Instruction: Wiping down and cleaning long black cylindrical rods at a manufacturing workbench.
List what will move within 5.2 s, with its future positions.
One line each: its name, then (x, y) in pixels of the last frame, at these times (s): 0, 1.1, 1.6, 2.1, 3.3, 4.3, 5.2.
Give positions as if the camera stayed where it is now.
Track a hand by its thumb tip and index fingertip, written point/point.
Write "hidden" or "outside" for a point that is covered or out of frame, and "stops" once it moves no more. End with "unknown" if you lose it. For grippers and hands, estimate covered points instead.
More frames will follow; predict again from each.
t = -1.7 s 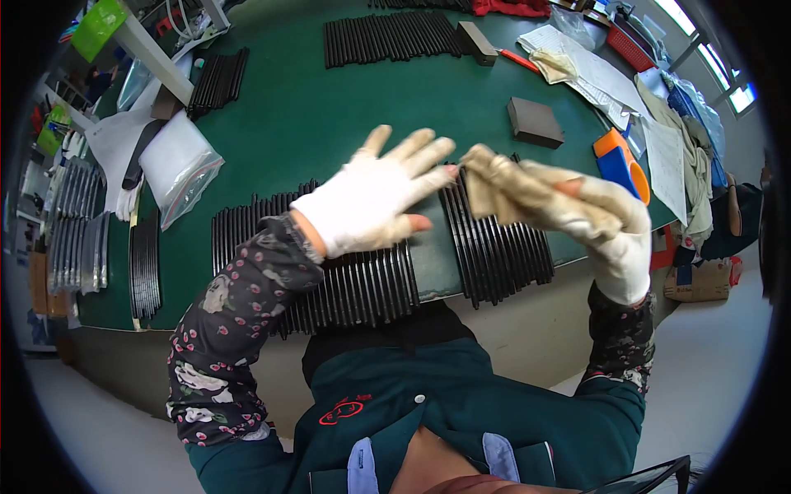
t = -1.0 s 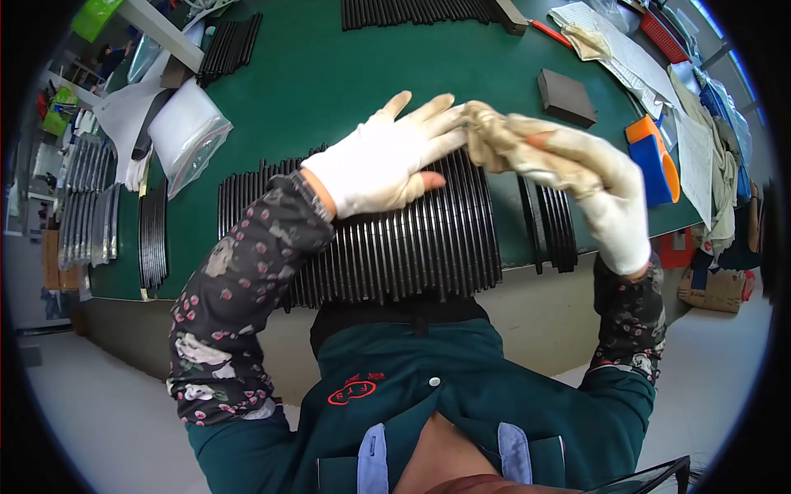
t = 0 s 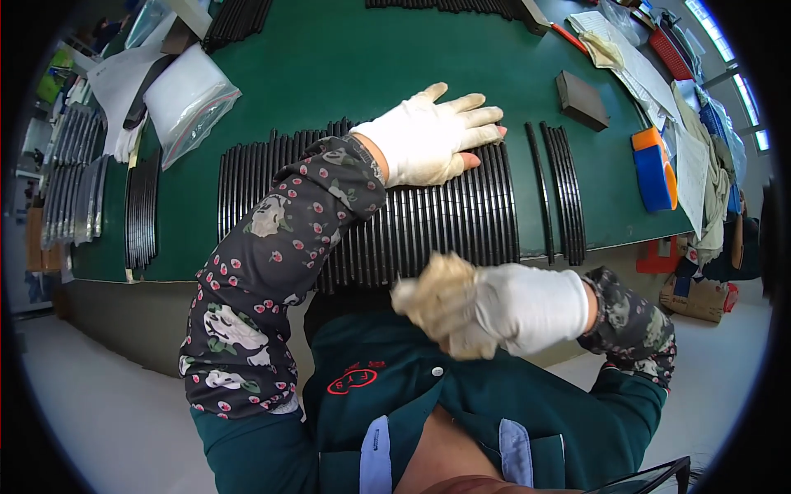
stained beige wiping cloth: (439, 300) (616, 168) (540, 308) (523, 188) (578, 160) (579, 160) (527, 143)
long row of black rods: (368, 210) (436, 205) (412, 211) (399, 208) (397, 201) stops
left hand: (467, 158)/(496, 127) (510, 212)/(533, 174) (512, 165)/(534, 132) (514, 168)/(532, 132) (477, 290)/(494, 220) (529, 281)/(549, 221) (521, 307)/(545, 266)
right hand: (479, 321)/(451, 333) (663, 221)/(644, 171) (583, 314)/(550, 308) (551, 259)/(530, 233) (601, 186)/(594, 148) (599, 185)/(591, 147) (512, 194)/(501, 149)

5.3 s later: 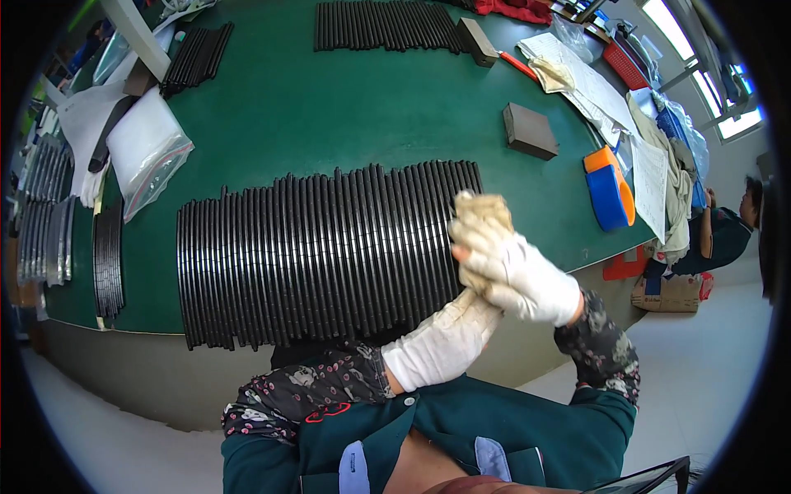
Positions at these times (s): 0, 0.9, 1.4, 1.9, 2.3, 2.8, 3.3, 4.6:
stained beige wiping cloth: (482, 228) (440, 161) (399, 173) (408, 192) (423, 175) (358, 194) (306, 265) (214, 237)
long row of black rods: (336, 256) (337, 256) (328, 259) (329, 253) (324, 253) (315, 251) (310, 245) (281, 262)
left hand: (482, 345)/(501, 305) (483, 333)/(503, 305) (494, 333)/(511, 302) (482, 353)/(498, 326) (402, 342)/(420, 307) (402, 342)/(405, 327) (406, 341)/(410, 326) (415, 345)/(423, 321)
right hand: (479, 281)/(456, 239) (431, 197)/(415, 155) (398, 227)/(370, 184) (411, 212)/(399, 187) (419, 232)/(404, 160) (358, 254)/(329, 203) (331, 321)/(281, 292) (241, 309)/(201, 287)

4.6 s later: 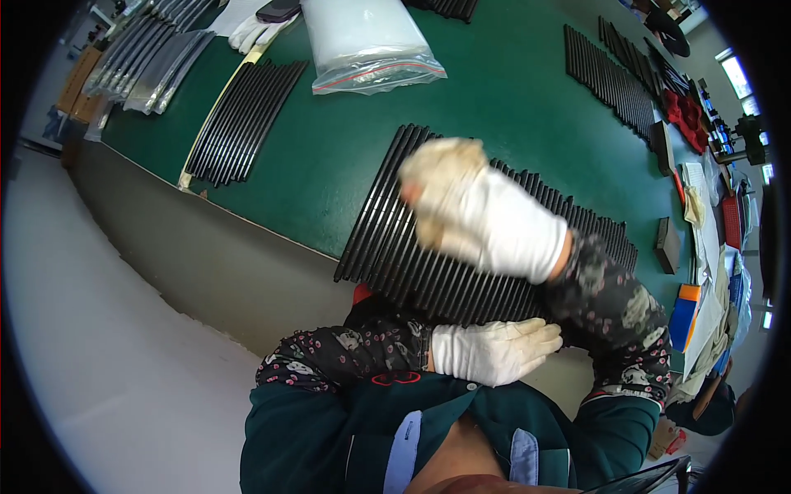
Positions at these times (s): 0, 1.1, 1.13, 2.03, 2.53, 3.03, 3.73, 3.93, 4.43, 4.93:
stained beige wiping cloth: (442, 183) (422, 157) (422, 157) (367, 207) (373, 214) (467, 84) (449, 105) (394, 277) (442, 198) (526, 113)
long row of black rods: (476, 241) (469, 240) (471, 240) (484, 223) (475, 235) (480, 231) (485, 233) (492, 225) (482, 237) (504, 244)
left hand: (526, 363)/(544, 347) (315, 266)/(312, 255) (323, 264)/(328, 258) (359, 265)/(364, 295) (362, 259)/(360, 288) (374, 276)/(353, 236) (392, 298)/(352, 238) (391, 295)/(353, 236) (381, 293)/(351, 231) (418, 319)/(413, 218)
right hand: (423, 266)/(395, 222) (407, 207)/(391, 169) (407, 207)/(390, 169) (363, 266)/(339, 224) (393, 269)/(379, 210) (475, 117)/(470, 85) (447, 142)/(444, 113) (427, 287)/(414, 274) (475, 243)/(470, 229) (533, 137)/(528, 111)

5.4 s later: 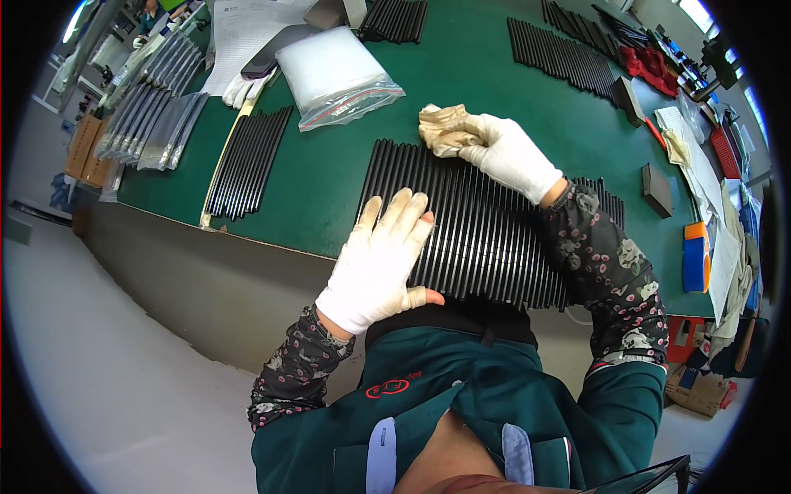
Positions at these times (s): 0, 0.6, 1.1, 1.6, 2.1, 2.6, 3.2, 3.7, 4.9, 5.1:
stained beige wiping cloth: (446, 130) (519, 190) (521, 185) (520, 181) (529, 195) stops
long row of black rods: (484, 228) (484, 229) (480, 223) (481, 221) (468, 218) stops
left hand: (442, 305)/(426, 216) (431, 365)/(469, 288) (449, 328)/(478, 265) (459, 291)/(471, 232) (319, 370)/(317, 366) (343, 396)/(339, 392) (359, 413)/(359, 408) (365, 391)/(366, 388) (339, 435)/(349, 436) (263, 395)/(268, 393)
right hand: (456, 150)/(449, 130) (534, 221)/(520, 197) (539, 215)/(523, 190) (541, 207)/(529, 182) (587, 236)/(568, 206) (630, 445)/(627, 433) (509, 407)/(474, 404) (288, 420)/(269, 416) (275, 282)/(279, 282) (291, 264)/(295, 265)

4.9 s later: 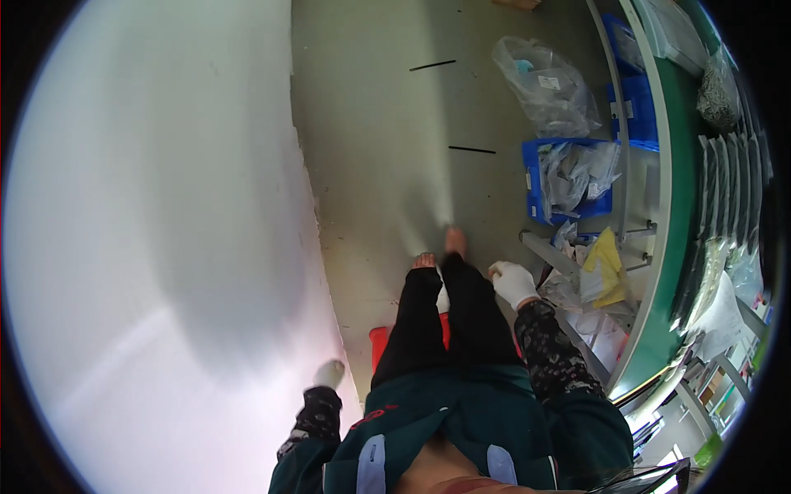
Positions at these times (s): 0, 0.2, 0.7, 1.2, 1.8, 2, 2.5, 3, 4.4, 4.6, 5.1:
single black rod: (433, 65) (433, 65) (433, 65) (429, 77) (356, 129) (354, 85) (627, 183) (628, 332) (506, 489) (527, 487) (511, 482)
single black rod: (472, 149) (472, 149) (472, 149) (469, 171) (466, 280) (491, 259) (606, 247) (599, 314) (497, 470) (519, 471) (504, 476)
left hand: (341, 363)/(341, 363) (327, 277)/(329, 272) (369, 112)/(369, 109) (407, 87)/(403, 83) (342, 162)/(338, 171) (323, 142)/(318, 145) (499, 166)/(507, 170) (551, 295)/(547, 279) (502, 467)/(482, 442) (510, 469)/(488, 447) (507, 484)/(487, 466)
right hand: (492, 276)/(490, 273) (499, 252)/(496, 250) (476, 185)/(475, 182) (466, 187)/(466, 183) (458, 292)/(461, 292) (475, 273)/(480, 270) (590, 234)/(594, 204) (612, 317)/(610, 289) (493, 484)/(494, 477) (493, 476)/(510, 491) (511, 457)/(508, 457)

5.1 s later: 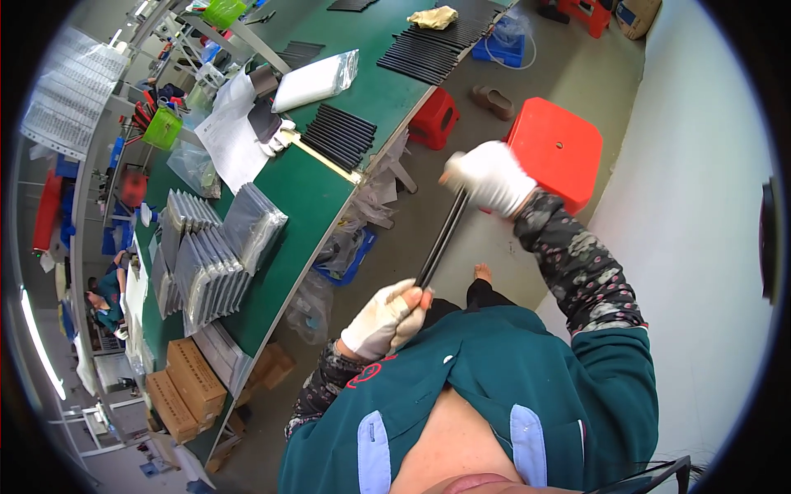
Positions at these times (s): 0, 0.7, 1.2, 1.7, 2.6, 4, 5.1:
single black rod: (442, 235) (441, 219) (429, 210) (437, 185) (431, 216) (353, 118) (351, 80)
single black rod: (449, 237) (448, 221) (435, 215) (445, 186) (437, 218) (358, 117) (356, 78)
left hand: (421, 294)/(431, 309) (420, 281)/(430, 298) (386, 265)/(405, 281) (432, 251)/(440, 264) (417, 271)/(419, 295) (359, 152)/(368, 169) (374, 86)/(386, 105)
right hand: (462, 178)/(467, 176) (473, 144)/(475, 139) (429, 194)/(432, 192) (423, 158)/(426, 195) (433, 152)/(451, 146) (580, 222)/(579, 223) (461, 33)/(447, 26)

